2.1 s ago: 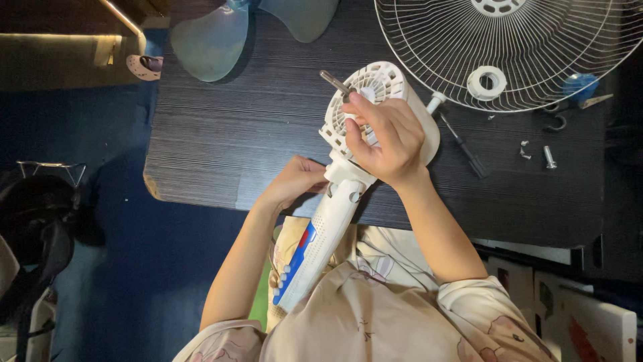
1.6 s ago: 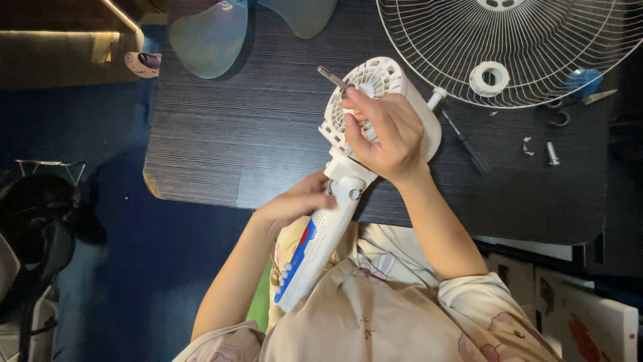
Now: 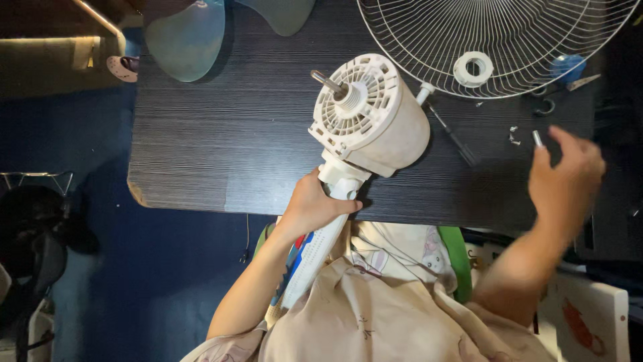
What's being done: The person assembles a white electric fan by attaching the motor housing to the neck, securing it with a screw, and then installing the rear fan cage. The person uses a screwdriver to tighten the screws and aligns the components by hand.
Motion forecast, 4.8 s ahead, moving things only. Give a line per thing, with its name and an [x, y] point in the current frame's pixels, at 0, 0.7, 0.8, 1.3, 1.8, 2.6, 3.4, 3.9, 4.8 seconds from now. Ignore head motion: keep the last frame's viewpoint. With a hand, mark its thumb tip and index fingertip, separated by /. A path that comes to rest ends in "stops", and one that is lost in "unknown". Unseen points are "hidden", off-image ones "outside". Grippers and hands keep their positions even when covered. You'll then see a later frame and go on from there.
large silver bolt: [537, 139] [539, 146] [536, 151] [377, 199] [360, 193] [352, 193] [343, 196] stops
black-handled screwdriver: [454, 138] [454, 138] [454, 138] [454, 138] [454, 138] [454, 138] [459, 145] [413, 234] [398, 230]
right hand: [537, 150]/[550, 132] [542, 162]/[546, 156] [548, 168]/[552, 161] [389, 211]/[391, 199] [362, 204]/[364, 192] [365, 212]/[359, 189] [477, 167]/[489, 159] [441, 252]/[450, 234] [426, 247]/[435, 232]

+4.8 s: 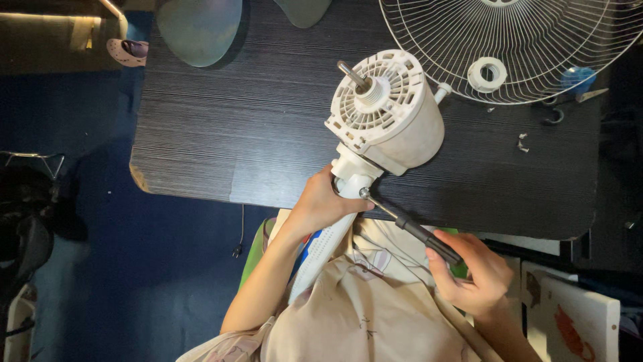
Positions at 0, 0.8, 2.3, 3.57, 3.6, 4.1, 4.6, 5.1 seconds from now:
black-handled screwdriver: [414, 228] [410, 218] [404, 223] [401, 221] [401, 221] [397, 216] [384, 211] [388, 210]
left hand: [369, 205]/[351, 169] [369, 205]/[353, 168] [367, 194]/[350, 165] [366, 195]/[348, 166] [366, 195]/[348, 166] [363, 192]/[346, 163] [350, 187]/[329, 167] [354, 186]/[329, 166]
right hand: [433, 247]/[445, 233] [418, 243]/[443, 227] [402, 265]/[405, 237] [414, 257]/[427, 235] [416, 257]/[424, 237] [407, 251]/[412, 220] [390, 220]/[383, 226] [390, 216]/[385, 224]

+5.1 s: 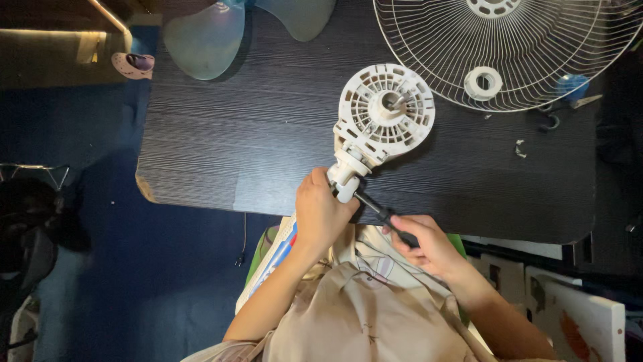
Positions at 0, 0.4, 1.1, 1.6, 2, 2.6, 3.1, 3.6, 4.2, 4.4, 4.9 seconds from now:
right hand: [390, 224]/[385, 232] [385, 225]/[385, 224] [386, 215]/[386, 231] [384, 219]/[381, 219] [380, 215]/[367, 229] [380, 227]/[387, 208] [379, 218]/[380, 202] [378, 210]/[364, 216] [373, 216]/[367, 205] [373, 222]/[383, 213] [376, 211]/[376, 226]

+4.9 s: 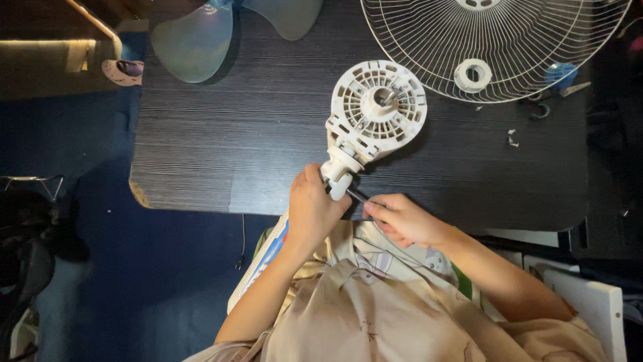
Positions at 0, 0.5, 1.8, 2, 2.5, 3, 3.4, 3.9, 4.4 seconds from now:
white fan motor and neck assembly: [344, 160] [338, 159] [318, 176] [319, 178] [324, 182] [334, 192] [333, 182] stops
black-handled screwdriver: [373, 206] [404, 197] [462, 158] stops
left hand: [344, 195]/[322, 171] [339, 196]/[317, 167] [312, 211]/[299, 154] [308, 211]/[303, 161] [306, 204]/[308, 170] [311, 214]/[326, 179] [316, 197]/[335, 163] [321, 199]/[337, 156] [377, 244]/[365, 154]
right hand: [370, 207]/[371, 223] [394, 207]/[403, 189] [449, 167]/[471, 140] [437, 168]/[459, 137] [440, 202]/[440, 137] [392, 239]/[469, 169] [375, 247]/[459, 193] [389, 255]/[464, 186] [430, 202]/[408, 200]

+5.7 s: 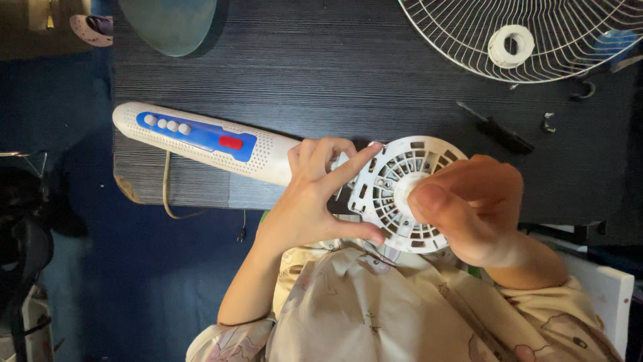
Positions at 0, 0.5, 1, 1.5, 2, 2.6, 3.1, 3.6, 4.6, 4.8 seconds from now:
white fan motor and neck assembly: [327, 174] [326, 178] [322, 179] [328, 174] [329, 174] [323, 169] [318, 169] [320, 170] [318, 158] [318, 158]
left hand: [382, 245]/[376, 148] [385, 253]/[379, 152] [418, 214]/[420, 204] [417, 208]/[420, 186] [417, 203]/[420, 191] [410, 202]/[415, 191] [395, 211]/[409, 185] [413, 195]/[415, 173] [414, 182]/[408, 166] [415, 182]/[409, 165]
right hand: [428, 191]/[427, 219] [425, 206]/[449, 234] [412, 213]/[434, 233] [425, 251]/[464, 172] [385, 243]/[440, 174] [392, 237]/[428, 171] [391, 233]/[425, 178] [388, 237]/[424, 177] [513, 112]/[518, 110] [509, 114]/[517, 110]

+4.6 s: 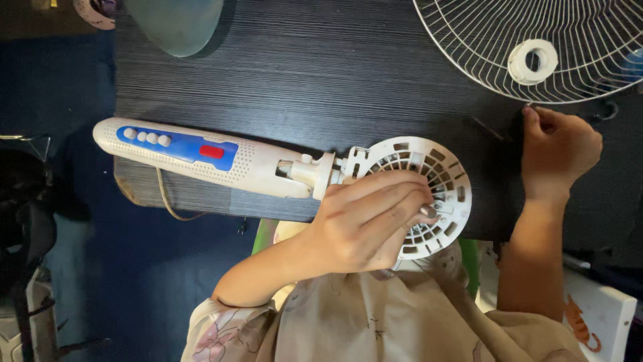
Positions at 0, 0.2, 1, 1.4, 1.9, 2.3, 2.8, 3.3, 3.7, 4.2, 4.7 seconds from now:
black-handled screwdriver: [505, 142] [505, 142] [505, 142] [505, 142] [505, 142] [505, 142] [505, 142] [505, 142] [505, 142] [505, 142] [510, 159]
left hand: [425, 209]/[421, 193] [427, 208]/[422, 193] [414, 208]/[429, 187] [411, 217]/[426, 193] [406, 214]/[424, 194] [414, 210]/[431, 187] [418, 213]/[428, 186] [412, 213]/[422, 188] [415, 214]/[428, 192] [423, 204]/[428, 188] [424, 206]/[429, 184]
right hand: [533, 113]/[538, 112] [528, 115]/[537, 111] [533, 222]/[531, 221] [421, 233]/[428, 232] [437, 224]/[437, 217] [425, 232]/[436, 224] [422, 234]/[435, 227] [416, 240]/[424, 237] [417, 240]/[426, 227] [535, 186]/[551, 186] [520, 182]/[533, 175]

